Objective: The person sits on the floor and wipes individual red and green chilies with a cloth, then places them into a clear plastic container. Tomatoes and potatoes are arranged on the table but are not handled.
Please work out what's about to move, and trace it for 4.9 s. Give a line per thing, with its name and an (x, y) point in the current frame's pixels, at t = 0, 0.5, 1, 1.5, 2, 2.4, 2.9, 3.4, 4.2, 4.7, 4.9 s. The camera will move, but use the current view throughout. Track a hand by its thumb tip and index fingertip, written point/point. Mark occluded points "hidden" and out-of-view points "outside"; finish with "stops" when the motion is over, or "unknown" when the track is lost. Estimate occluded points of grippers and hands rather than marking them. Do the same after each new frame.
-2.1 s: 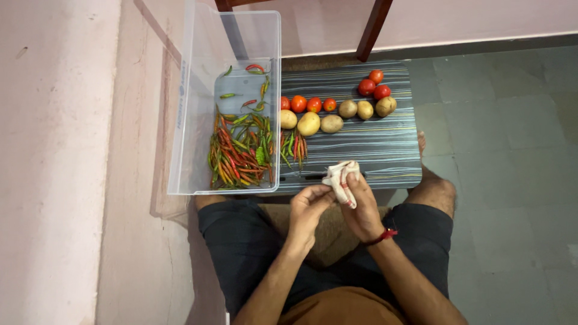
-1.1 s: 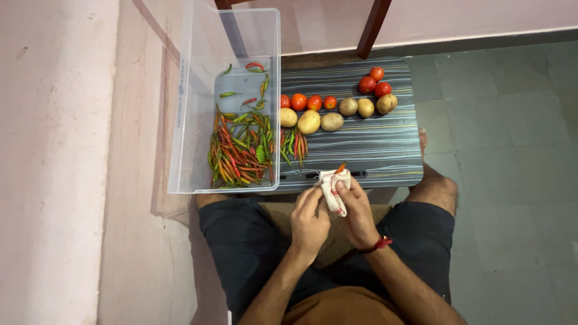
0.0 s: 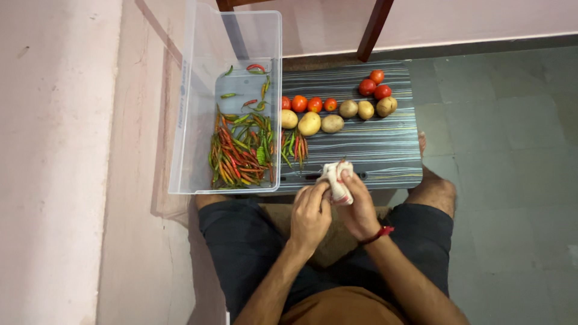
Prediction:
white cloth with red stripes: (338, 181) (342, 179) (343, 181) (336, 187) (332, 184) (341, 174) (341, 176) (384, 169) (368, 203) (364, 195) (367, 194)
orange chili: hidden hidden hidden (339, 166) (334, 162) (339, 192) (339, 194) (316, 163) (302, 145) stops
left hand: (327, 193)/(327, 183) (333, 197)/(332, 190) (333, 194)/(330, 187) (330, 200)/(326, 192) (326, 192)/(325, 190) (332, 197)/(332, 197) (333, 201)/(332, 202) (314, 178)/(309, 179) (293, 153)/(291, 153) (336, 180)/(323, 157) (331, 204)/(336, 195)
right hand: (346, 171)/(332, 168) (351, 169)/(339, 167) (353, 172)/(338, 167) (342, 179)/(335, 171) (337, 177)/(325, 171) (349, 162)/(337, 159) (349, 165)/(339, 164) (405, 155)/(386, 149) (385, 190)/(363, 184) (386, 181)/(363, 177) (391, 182)/(366, 178)

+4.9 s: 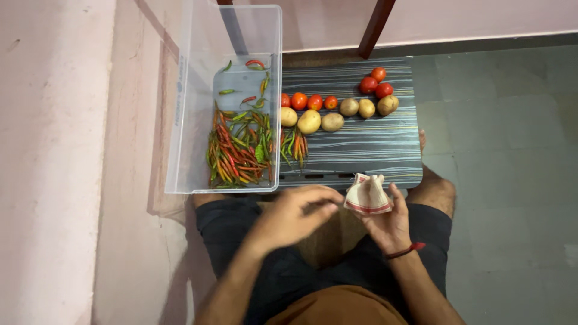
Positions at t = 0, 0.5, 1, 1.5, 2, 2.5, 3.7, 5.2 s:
white cloth with red stripes: (368, 195) (368, 200) (365, 204) (361, 195) (354, 182) (346, 200) (344, 215) (364, 186)
green leaf: (259, 153) hidden hidden hidden (344, 191) (336, 202) (338, 199) (358, 177)
left hand: (332, 206)/(337, 197) (270, 148)/(262, 143) (263, 143)/(258, 139) (243, 117)/(236, 103) (346, 177)/(348, 169) (341, 184)/(343, 178) (342, 187)/(342, 182) (346, 184)/(344, 176)
right hand: (393, 184)/(367, 179) (388, 197)/(369, 185) (383, 198)/(363, 189) (385, 186)/(360, 177) (368, 178)/(347, 162) (349, 197)/(338, 179) (342, 210)/(334, 200) (384, 176)/(354, 162)

